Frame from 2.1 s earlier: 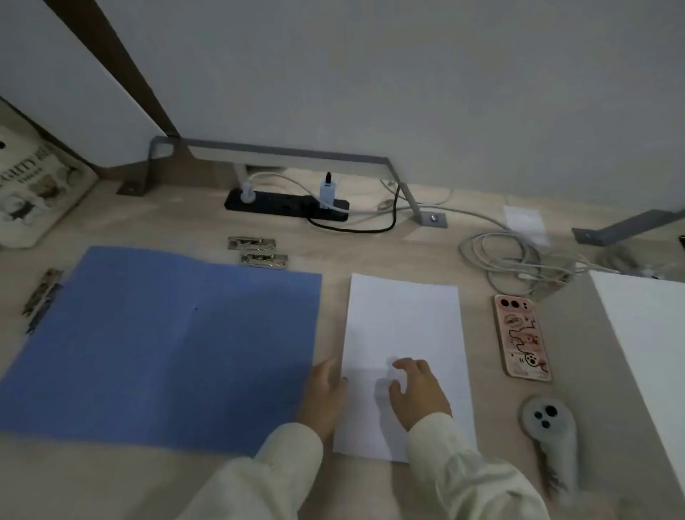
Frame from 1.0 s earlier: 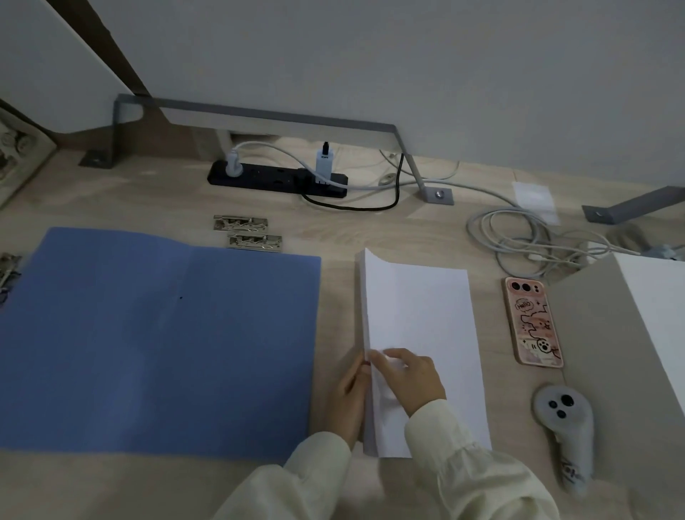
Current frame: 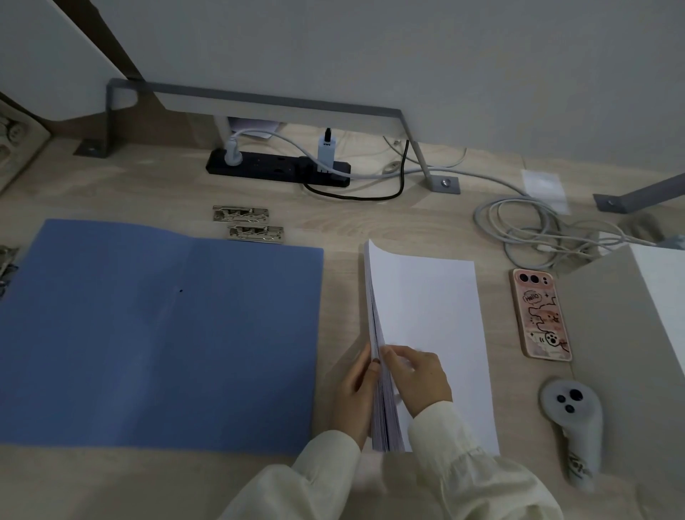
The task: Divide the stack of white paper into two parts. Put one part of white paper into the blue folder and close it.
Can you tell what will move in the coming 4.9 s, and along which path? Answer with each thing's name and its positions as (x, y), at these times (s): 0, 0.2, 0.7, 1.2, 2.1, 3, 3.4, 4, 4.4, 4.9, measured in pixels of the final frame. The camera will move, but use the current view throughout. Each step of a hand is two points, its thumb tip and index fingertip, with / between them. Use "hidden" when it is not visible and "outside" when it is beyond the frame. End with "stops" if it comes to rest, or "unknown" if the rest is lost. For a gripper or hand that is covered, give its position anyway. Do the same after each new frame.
blue folder: (161, 337) (161, 337) (161, 337) (161, 337) (79, 349) (161, 355) (209, 353) (209, 352) (211, 351) (205, 371)
thin bunch of white paper: (431, 343) (435, 345) (423, 346) (393, 338) (243, 336) (270, 346) hidden hidden hidden hidden
left hand: (376, 356)/(377, 343) (361, 360)/(357, 346) (367, 351)/(358, 344) (325, 356)/(330, 340) (84, 427)/(76, 432) (132, 426)/(120, 377) (147, 470)/(161, 390) (158, 374)/(160, 379) (166, 383)/(171, 372) (159, 403)/(167, 388)
right hand: (383, 346)/(378, 349) (395, 349)/(387, 356) (390, 357)/(386, 359) (461, 383)/(464, 363) (280, 402)/(285, 382) (279, 414)/(272, 396) (313, 379)/(281, 382) (290, 389)/(284, 398) (295, 399)/(296, 397) (283, 405)/(291, 394)

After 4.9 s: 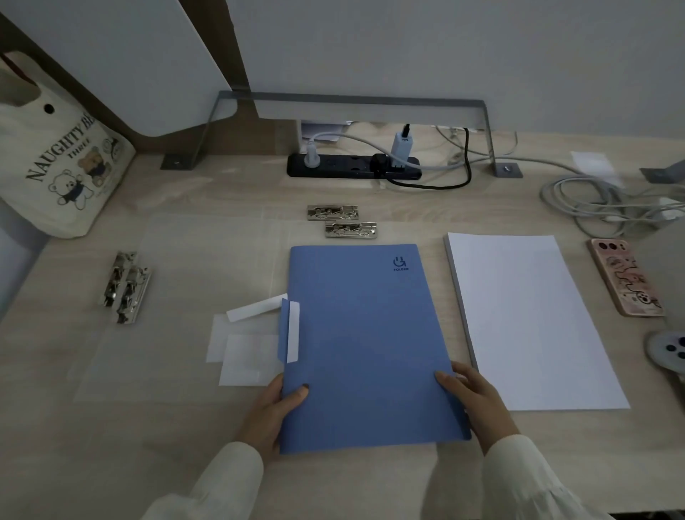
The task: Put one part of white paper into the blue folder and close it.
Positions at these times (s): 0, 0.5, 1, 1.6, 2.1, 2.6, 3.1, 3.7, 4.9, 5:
blue folder: (366, 345) (380, 356) (388, 363) (411, 360) (405, 364) (412, 350) (533, 323) (545, 320) (339, 295) (343, 299)
clear plastic folder with metal clips: (227, 327) (227, 327) (227, 327) (227, 327) (227, 327) (227, 327) (227, 327) (287, 305) stops
clear plastic folder with metal clips: (214, 273) (214, 273) (214, 273) (214, 273) (214, 273) (214, 273) (214, 273) (258, 272) (268, 282) (268, 283)
white label strip: (256, 308) (256, 308) (256, 308) (294, 317) (312, 325) (324, 326) (462, 262) (475, 261) (274, 288) (274, 289)
left hand: (309, 386)/(315, 371) (306, 334)/(328, 345) (309, 326)/(299, 357) (320, 315)/(293, 327) (324, 321)/(328, 318) (338, 320)/(345, 318) (383, 407)/(358, 343) (345, 355)/(363, 320) (341, 363)/(368, 329) (347, 369)/(372, 341)
right hand: (432, 374)/(429, 366) (441, 399)/(441, 375) (447, 410)/(444, 378) (487, 429)/(469, 383) (470, 416)/(473, 386) (492, 444)/(477, 399) (572, 404)/(585, 381) (589, 401)/(602, 377) (408, 348)/(406, 330) (413, 349)/(404, 337)

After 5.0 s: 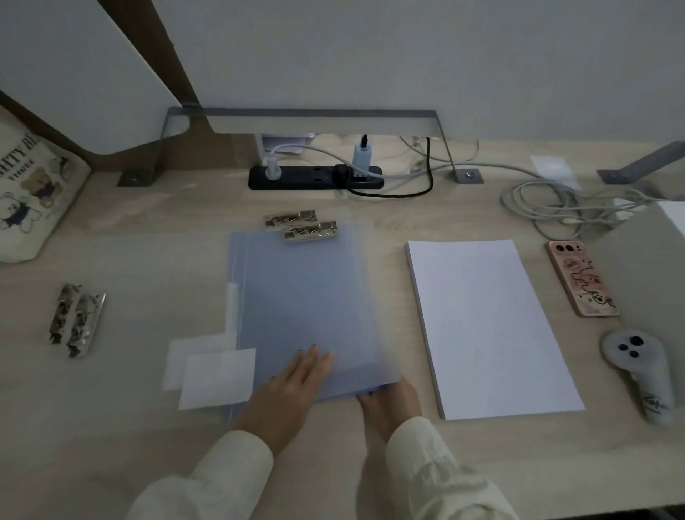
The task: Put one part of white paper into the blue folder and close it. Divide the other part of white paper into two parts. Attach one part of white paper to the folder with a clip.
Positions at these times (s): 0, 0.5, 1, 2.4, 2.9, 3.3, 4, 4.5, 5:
blue folder: (303, 313) (247, 260) stops
thin bunch of white paper: (487, 326) (487, 326) (487, 326) (516, 311) (513, 314) (514, 317) (476, 308) (323, 326) (316, 331)
left hand: (301, 386)/(327, 356) (324, 409)/(337, 381) (309, 418)/(318, 390) (461, 325)/(462, 313) (457, 328)/(456, 314) (442, 322)/(432, 307) (423, 316)/(419, 301) (273, 340)/(272, 326) (257, 316)/(253, 325)
right hand: (371, 361)/(363, 350) (388, 359)/(375, 353) (399, 387)/(389, 380) (455, 318)/(456, 315) (460, 318)/(453, 320) (467, 321)/(457, 323) (510, 304)/(506, 289) (382, 314)/(377, 310) (384, 318)/(384, 308)

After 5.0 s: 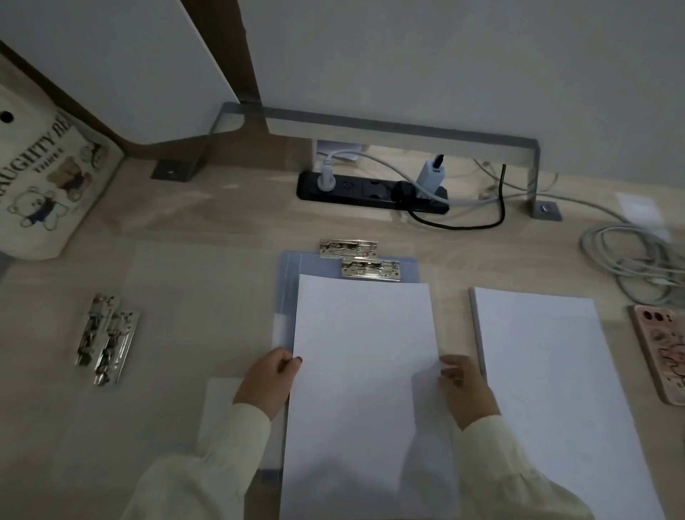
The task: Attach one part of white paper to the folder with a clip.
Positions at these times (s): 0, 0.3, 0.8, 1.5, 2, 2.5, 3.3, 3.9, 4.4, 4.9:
thin bunch of white paper: (366, 391) (366, 392) (353, 384) (364, 387) (365, 386) (371, 373) (366, 369) stops
left hand: (297, 358)/(294, 372) (300, 356)/(300, 369) (298, 351)/(299, 364) (296, 354)/(297, 364) (301, 352)/(302, 361) (301, 336)/(299, 349) (296, 335)/(290, 348) (330, 347)/(328, 314) (343, 352)/(331, 312) (344, 349)/(330, 314)
right hand: (441, 380)/(439, 364) (380, 294)/(377, 269) (353, 285)/(347, 256) (432, 304)/(433, 290) (426, 349)/(420, 357) (433, 336)/(427, 334) (428, 333)/(427, 334) (424, 329)/(417, 322) (394, 271)/(397, 245) (347, 275)/(349, 253)

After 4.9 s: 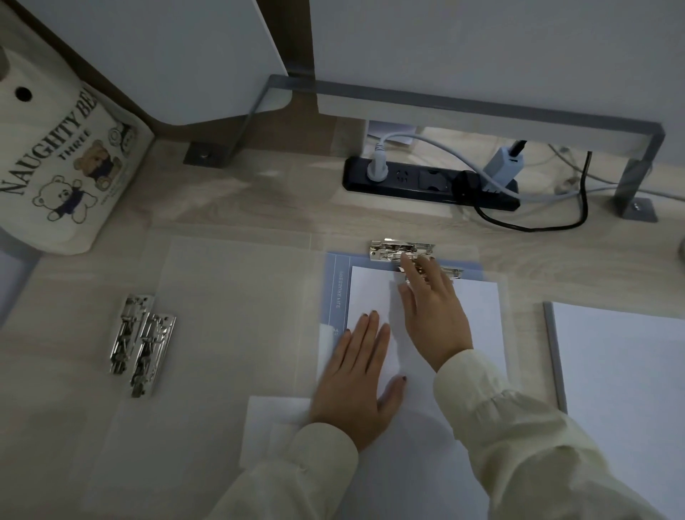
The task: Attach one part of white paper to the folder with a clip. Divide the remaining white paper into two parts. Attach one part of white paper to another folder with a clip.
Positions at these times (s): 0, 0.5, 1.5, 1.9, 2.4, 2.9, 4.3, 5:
thin bunch of white paper: (420, 391) (418, 395) (435, 405) stops
thin bunch of white paper: (626, 391) (626, 391) (626, 391) (650, 424) (651, 422) (630, 424) (291, 364) (302, 362)
clear plastic folder with metal clips: (312, 354) (312, 354) (312, 354) (312, 354) (312, 354) (312, 354) (203, 347) (198, 358)
left hand: (400, 370)/(382, 324) (400, 368)/(379, 324) (600, 447)/(582, 443) (628, 446)/(636, 442) (625, 445)/(613, 439) (623, 466)/(577, 436) (133, 390)/(137, 382) (132, 394)/(147, 396)
right hand: (405, 283)/(405, 256) (403, 285)/(399, 253) (622, 443)/(600, 406) (619, 430)/(611, 412) (632, 433)/(626, 430) (630, 435)/(614, 439) (320, 423)/(307, 417) (323, 417)/(318, 402)

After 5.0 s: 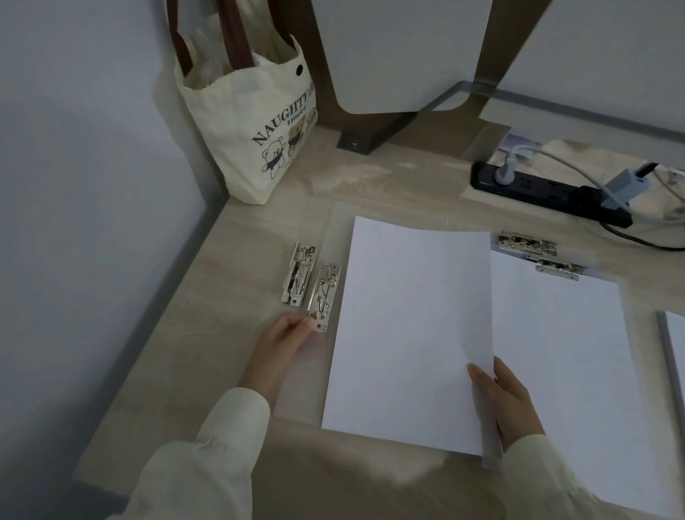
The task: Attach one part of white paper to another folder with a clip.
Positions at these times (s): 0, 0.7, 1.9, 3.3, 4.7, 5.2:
thin bunch of white paper: (413, 332) (416, 332) (396, 320) (394, 326) (618, 376) (560, 378)
clear plastic folder with metal clips: (323, 313) (326, 309) (319, 307) (320, 301) (602, 371) (553, 380)
left hand: (312, 319)/(319, 324) (328, 252)/(322, 268) (320, 267)/(333, 272) (319, 313)/(314, 331) (580, 386)/(618, 382) (532, 430)/(510, 417)
right hand: (468, 367)/(460, 355) (470, 366)/(463, 353) (444, 359)/(439, 353) (445, 362)/(439, 354) outside (657, 429)/(656, 408)

